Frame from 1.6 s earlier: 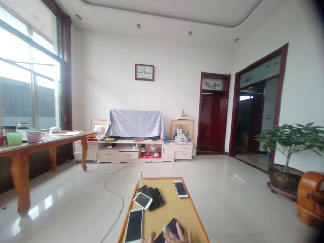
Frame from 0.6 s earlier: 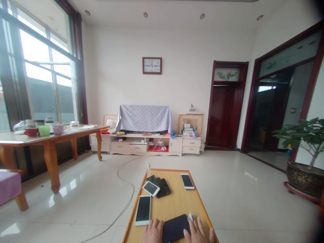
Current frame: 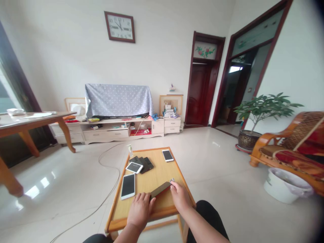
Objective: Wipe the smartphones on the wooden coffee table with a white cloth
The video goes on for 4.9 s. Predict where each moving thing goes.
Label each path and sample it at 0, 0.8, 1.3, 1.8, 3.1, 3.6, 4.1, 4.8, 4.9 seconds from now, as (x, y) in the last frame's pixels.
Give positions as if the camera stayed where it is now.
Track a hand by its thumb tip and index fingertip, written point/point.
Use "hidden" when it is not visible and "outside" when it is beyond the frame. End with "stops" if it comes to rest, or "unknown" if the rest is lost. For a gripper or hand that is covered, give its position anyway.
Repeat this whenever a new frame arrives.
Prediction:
red-backed smartphone: (159, 190) (158, 190) (152, 187) (152, 190) hidden (151, 195) (152, 194) (146, 199) (144, 200)
small white cloth: (172, 182) (164, 186) (164, 188) (161, 186) hidden hidden (146, 197) hidden hidden
left hand: (153, 199)/(151, 197) (150, 198)/(152, 195) (146, 193)/(145, 189) (147, 195)/(146, 194) unknown
right hand: (173, 186)/(170, 182) (166, 180)/(166, 179) (166, 183)/(165, 186) (162, 186)/(160, 185) (158, 190)/(156, 188) (154, 196)/(154, 189) (144, 202)/(142, 196) (150, 188)/(149, 185) (147, 192)/(146, 188)

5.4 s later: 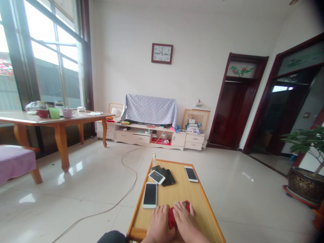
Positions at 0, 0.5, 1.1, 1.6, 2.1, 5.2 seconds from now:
red-backed smartphone: (174, 215) (179, 215) (175, 214) (183, 211) (186, 208) (197, 213)
small white cloth: hidden hidden hidden hidden (185, 215) (206, 210)
left hand: (173, 224)/(171, 213) (173, 229)/(171, 217) (173, 228)/(171, 216) (175, 224)/(174, 212) (174, 221)/(175, 213) (187, 225)/(183, 212)
right hand: (176, 210)/(173, 204) (186, 215)/(184, 209) (181, 204)/(180, 200) (183, 218)/(179, 210) (179, 222)/(175, 211) (205, 203)/(209, 209)

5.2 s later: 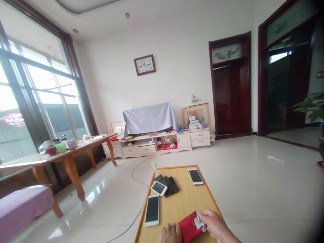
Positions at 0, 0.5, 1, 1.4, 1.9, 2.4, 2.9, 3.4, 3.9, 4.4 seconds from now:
red-backed smartphone: (189, 227) (187, 222) (184, 193) (189, 183) (192, 176) (193, 175) (195, 175) stops
small white cloth: (199, 221) (203, 217) (205, 214) (205, 212) (201, 200) (199, 202) (199, 202) (200, 203) (197, 206) (197, 208)
left hand: outside/(178, 228) (178, 237)/(178, 228) (189, 191)/(189, 197) (198, 177)/(197, 184) (197, 170)/(197, 173) (199, 172)/(197, 173) (201, 173)/(198, 173) (198, 173)/(195, 173) (190, 188)/(188, 184) (190, 192)/(185, 184)
right hand: (197, 214)/(202, 220) (203, 210)/(206, 217) (207, 207)/(208, 212) (207, 204)/(207, 208) (205, 197)/(204, 199) (203, 198)/(202, 200) (203, 197)/(202, 199) (201, 195)/(202, 200) (197, 197)/(200, 204) (197, 199)/(200, 205)

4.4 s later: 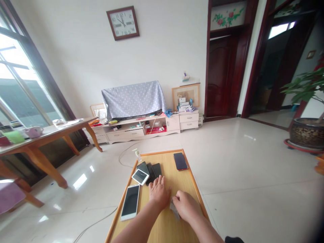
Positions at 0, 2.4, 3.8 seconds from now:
small white cloth: (174, 209) outside outside
black smartphone: (157, 171) (167, 209) (168, 214)
left hand: (169, 187)/(165, 177) outside/(133, 235) outside
right hand: (176, 196)/(178, 204) outside outside

